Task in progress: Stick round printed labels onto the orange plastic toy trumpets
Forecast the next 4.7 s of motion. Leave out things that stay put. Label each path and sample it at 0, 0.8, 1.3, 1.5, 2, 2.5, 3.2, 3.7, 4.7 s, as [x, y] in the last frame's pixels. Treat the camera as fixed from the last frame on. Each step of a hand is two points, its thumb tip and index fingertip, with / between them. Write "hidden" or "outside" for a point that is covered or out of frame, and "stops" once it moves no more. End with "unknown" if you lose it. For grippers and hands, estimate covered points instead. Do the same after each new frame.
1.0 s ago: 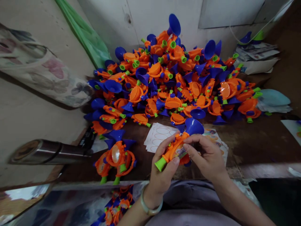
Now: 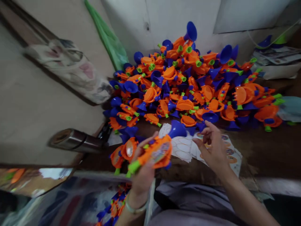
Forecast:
bunch of orange toy trumpets: [126, 153] [105, 201] hidden hidden hidden hidden hidden hidden hidden
sheet of printed labels: [223, 149] [223, 149] [223, 149] [223, 149] [214, 150] [218, 148] [227, 155] [228, 163] [206, 161]
right hand: [194, 138]/[199, 124] [121, 225]/[112, 198] [185, 172]/[178, 169] [215, 166]/[207, 153] [213, 163]/[205, 153] [223, 158]/[212, 155] [221, 161]/[216, 148] [231, 158]/[219, 156] [200, 197]/[192, 201]

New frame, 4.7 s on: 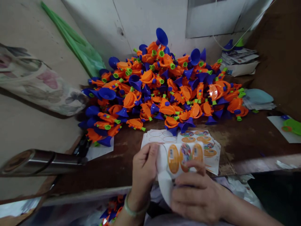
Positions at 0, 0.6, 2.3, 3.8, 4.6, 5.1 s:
sheet of printed labels: [180, 158] [172, 160] [155, 138] stops
oval printed label: [166, 187] [178, 148] [194, 114] [192, 111] [188, 112] [174, 142]
oval orange label: [174, 158] [174, 163] [176, 146] [172, 151] [173, 150] hidden
left hand: [158, 143]/[163, 149] [162, 146]/[164, 149] [178, 163]/[166, 140] [167, 158]/[162, 144] [169, 155]/[165, 138] [173, 154]/[164, 134]
right hand: [177, 194]/[172, 200] [180, 159]/[172, 157] [173, 148]/[198, 120] [178, 140]/[197, 119] [178, 135]/[192, 114] [166, 179]/[170, 148]

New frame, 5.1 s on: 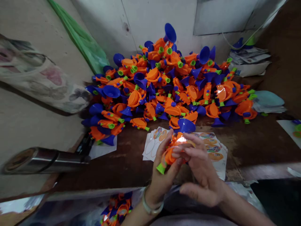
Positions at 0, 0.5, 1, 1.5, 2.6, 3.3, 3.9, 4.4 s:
orange toy trumpet: [175, 149] [173, 150] [172, 149] [171, 150] [150, 149] [125, 152] stops
sheet of printed labels: [160, 139] [160, 139] [160, 139] [160, 139] [160, 139] [158, 146] [151, 159] [155, 157]
oval printed label: [184, 146] [179, 154] [178, 153] [175, 155] [153, 146] [123, 152] stops
left hand: [181, 158]/[171, 136] [182, 166]/[169, 138] [176, 160]/[170, 139] [173, 159]/[168, 140] [150, 155]/[143, 141] [145, 163]/[147, 162] [159, 157]/[160, 148] [155, 156]/[159, 150]
right hand: [177, 187]/[181, 153] [179, 150]/[188, 145] [178, 153]/[187, 146] [180, 151]/[186, 146] [189, 133]/[196, 122] [175, 146]/[163, 141] [166, 154]/[165, 152] [173, 152]/[168, 153]

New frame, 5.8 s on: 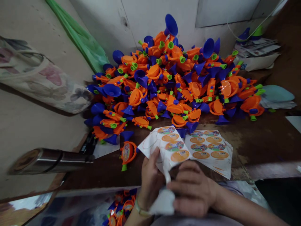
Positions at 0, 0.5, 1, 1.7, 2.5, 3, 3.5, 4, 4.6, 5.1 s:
orange toy trumpet: [174, 108] [176, 108] [169, 148] [174, 156] [175, 153] [176, 155] [175, 155] [175, 156] [184, 143] [172, 151]
oval printed label: [163, 202] [187, 113] [217, 138] [205, 123] [204, 119] [209, 127] [202, 115] [217, 108] [214, 152] [176, 156]
oval orange label: [167, 176] [174, 168] [181, 159] [179, 159] [180, 156] [181, 156] [180, 157] [179, 155] hidden hidden
left hand: [158, 145]/[159, 141] [157, 145]/[150, 133] [170, 147]/[161, 142] [182, 167]/[168, 150] [178, 161]/[167, 148] [176, 161]/[168, 150] [176, 162]/[168, 153] [175, 162]/[165, 151] [187, 163]/[173, 141] [175, 162]/[162, 140]
right hand: [174, 200]/[170, 200] [194, 121]/[189, 114] [190, 158]/[200, 139] [185, 151]/[212, 124] [184, 150]/[211, 125] [189, 148]/[218, 127] [187, 144]/[210, 122] [190, 139]/[215, 118] [187, 155]/[192, 144] [183, 147]/[189, 147]

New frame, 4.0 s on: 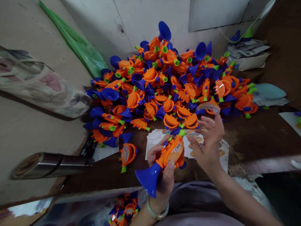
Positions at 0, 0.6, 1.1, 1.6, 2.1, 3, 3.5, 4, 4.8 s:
orange toy trumpet: [170, 154] [179, 141] [167, 150] [167, 149] [168, 148] [132, 146] [131, 153] stops
sheet of printed labels: [163, 141] [163, 141] [163, 141] [163, 141] [163, 141] [163, 141] [162, 144] [149, 167] [172, 162]
oval printed label: [208, 107] [206, 149] [169, 154] [168, 153] [170, 151] hidden hidden [132, 154] [132, 154]
left hand: [171, 160]/[162, 150] [183, 160]/[169, 140] [171, 160]/[159, 140] [173, 160]/[163, 140] [167, 155]/[161, 141] [142, 155]/[140, 144] [143, 162]/[142, 146] [142, 151]/[149, 142] [167, 171]/[168, 153]
right hand: [185, 137]/[208, 116] [182, 153]/[186, 142] [177, 145]/[184, 145] [175, 145]/[182, 145] [176, 145]/[181, 145] [182, 139]/[183, 132] [168, 153]/[161, 149] [172, 174]/[165, 174] [180, 151]/[177, 146]

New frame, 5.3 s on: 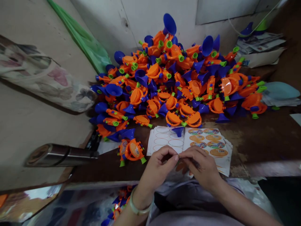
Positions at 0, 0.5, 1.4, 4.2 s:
orange toy trumpet: [194, 119] [194, 119] [194, 119] [184, 141]
oval printed label: hidden [176, 188] [186, 156] [259, 100]
oval orange label: hidden [178, 161] [177, 160] [214, 129]
left hand: [180, 156]/[176, 162] [175, 148]/[171, 153] [177, 143]/[177, 138] [180, 146]/[179, 132]
right hand: [185, 156]/[178, 159] [183, 187]/[180, 196] [194, 168]/[192, 168] [215, 132]/[256, 110]

